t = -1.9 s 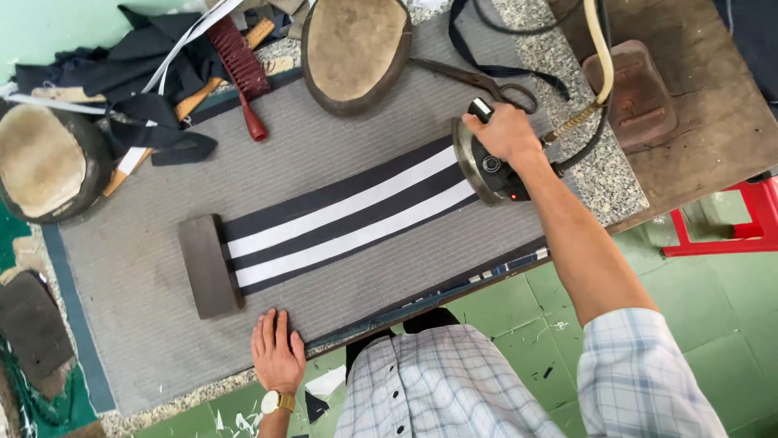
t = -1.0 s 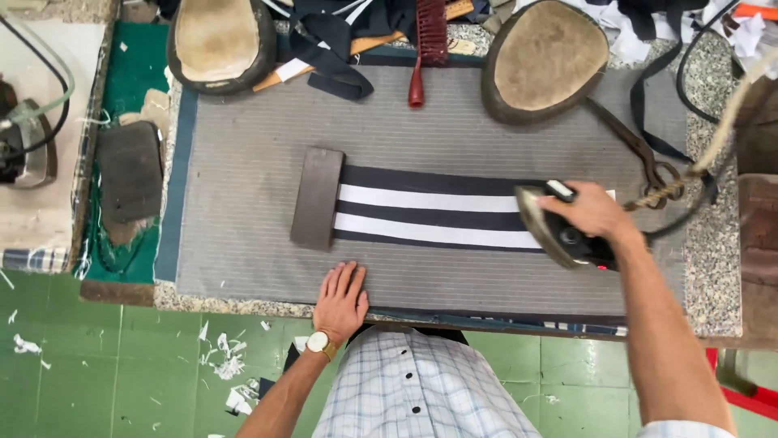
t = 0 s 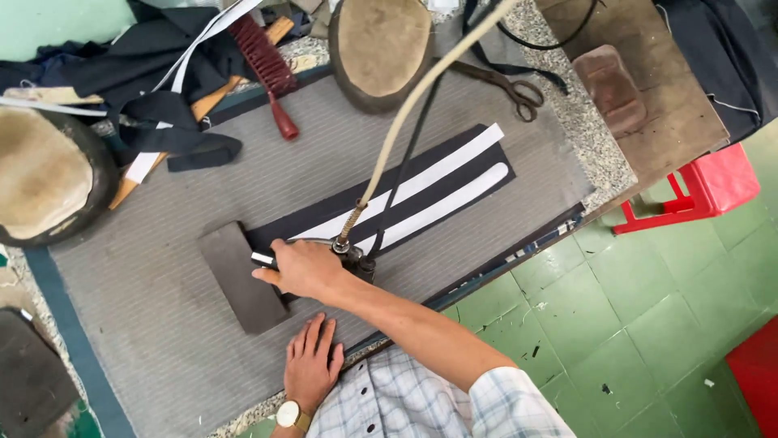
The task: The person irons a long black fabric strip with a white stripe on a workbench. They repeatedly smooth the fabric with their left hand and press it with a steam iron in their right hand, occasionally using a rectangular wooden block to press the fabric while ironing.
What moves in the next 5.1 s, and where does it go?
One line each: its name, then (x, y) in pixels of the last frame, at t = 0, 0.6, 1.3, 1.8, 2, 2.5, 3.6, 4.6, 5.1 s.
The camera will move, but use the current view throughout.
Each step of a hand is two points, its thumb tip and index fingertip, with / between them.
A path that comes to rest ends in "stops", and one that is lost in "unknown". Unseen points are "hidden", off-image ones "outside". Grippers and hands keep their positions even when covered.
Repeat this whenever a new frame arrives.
black and steel steam iron: (319, 265) (387, 224) (531, 138) (526, 141) (524, 148) (399, 227) (322, 249) (536, 142) (529, 143)
right hand: (255, 273)/(286, 261) (332, 221)/(350, 219) (502, 103)/(514, 113) (500, 105)/(510, 113) (487, 127)/(505, 130) (343, 233)/(354, 216) (259, 255)/(289, 246) (510, 105)/(523, 116) (506, 103)/(517, 115)

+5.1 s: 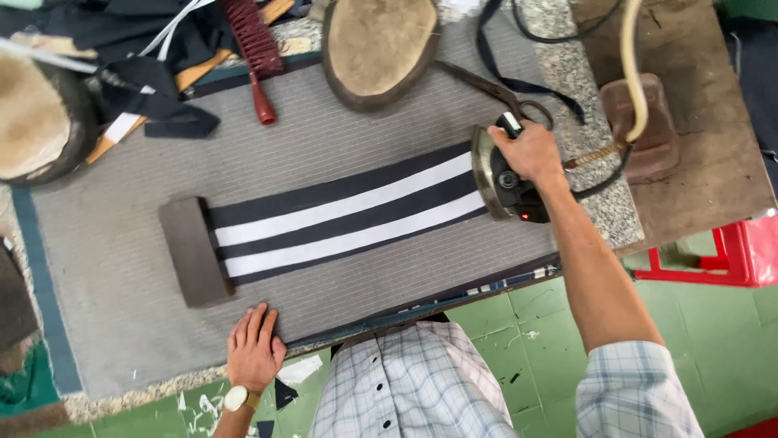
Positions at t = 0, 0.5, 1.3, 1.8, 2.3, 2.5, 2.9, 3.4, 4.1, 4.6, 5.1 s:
black and steel steam iron: (511, 176) (473, 195) (249, 268) (246, 252) (350, 236) (433, 199) (512, 171) (508, 173) (349, 235) (266, 258) (279, 247)
right hand: (492, 129)/(506, 143) (439, 162)/(465, 174) (175, 250)/(211, 242) (175, 249)/(217, 234) (293, 214)/(313, 218) (391, 164)/(410, 162) (493, 122)/(509, 136) (486, 126)/(508, 137) (292, 224)/(321, 212) (194, 243)/(231, 243) (214, 239)/(247, 237)

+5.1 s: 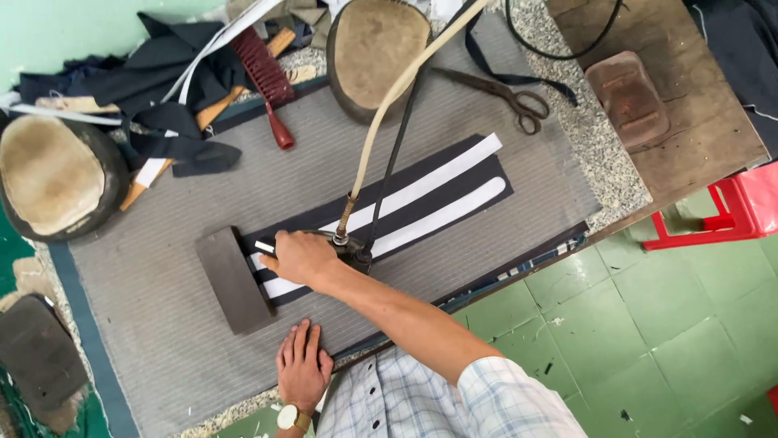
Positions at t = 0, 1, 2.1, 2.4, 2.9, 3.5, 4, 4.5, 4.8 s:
black and steel steam iron: (319, 257) (503, 157) (348, 247) (364, 240) (480, 188) (528, 161) (434, 201) (352, 243) (383, 231)
left hand: (321, 350)/(317, 327) (345, 310)/(335, 292) (349, 305)/(343, 287) (350, 305)/(344, 287) (310, 239)/(294, 216) (289, 219)/(265, 182) (290, 218)/(270, 177) stops
right hand: (260, 256)/(287, 252) (475, 119)/(492, 127) (288, 246)/(311, 234) (309, 230)/(331, 225) (447, 159)/(467, 162) (503, 127)/(523, 141) (387, 194)/(407, 192) (292, 247)/(317, 240) (334, 219)/(352, 210)

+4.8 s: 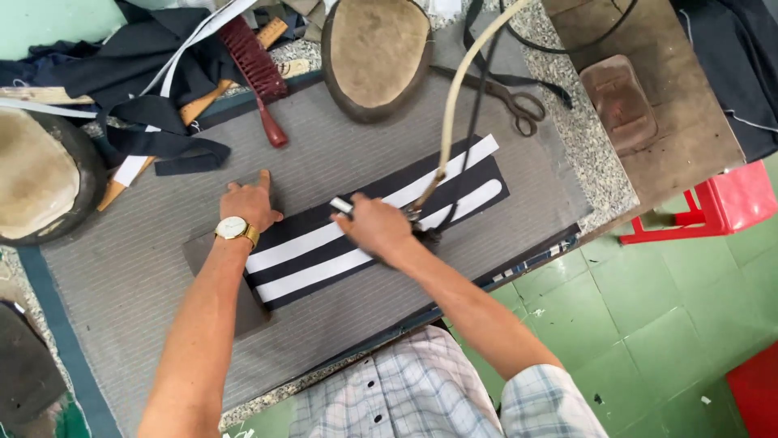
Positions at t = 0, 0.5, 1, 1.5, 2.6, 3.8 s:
black and steel steam iron: (387, 234) (505, 161) (515, 157) (512, 159) (457, 190) (450, 197)
right hand: (337, 221)/(354, 212) (477, 127)/(497, 131) (488, 120)/(502, 129) (489, 121)/(500, 132) (421, 168)/(440, 174) (415, 172)/(440, 166)

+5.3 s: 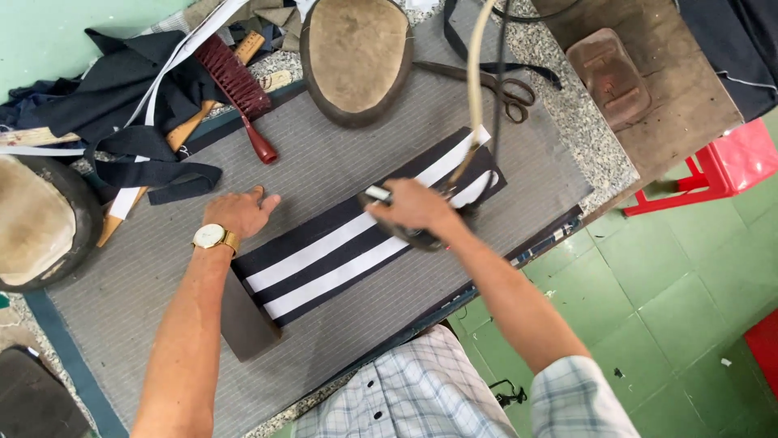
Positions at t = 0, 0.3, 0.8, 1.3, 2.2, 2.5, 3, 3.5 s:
black and steel steam iron: (415, 217) (354, 260) (365, 253) (463, 171) (501, 145) (502, 145) stops
left hand: (272, 194)/(258, 191) (282, 191)/(258, 195) (293, 195)/(260, 193) (298, 193)/(260, 192) (299, 182)/(261, 188) (300, 185)/(262, 189) (299, 189)/(259, 191) (300, 195)/(260, 187)
right hand: (364, 214)/(380, 208) (298, 270)/(317, 261) (311, 259)/(327, 249) (425, 153)/(449, 149) (475, 108)/(494, 111) (477, 107)/(494, 111) (476, 105)/(494, 111) (479, 100)/(500, 101)

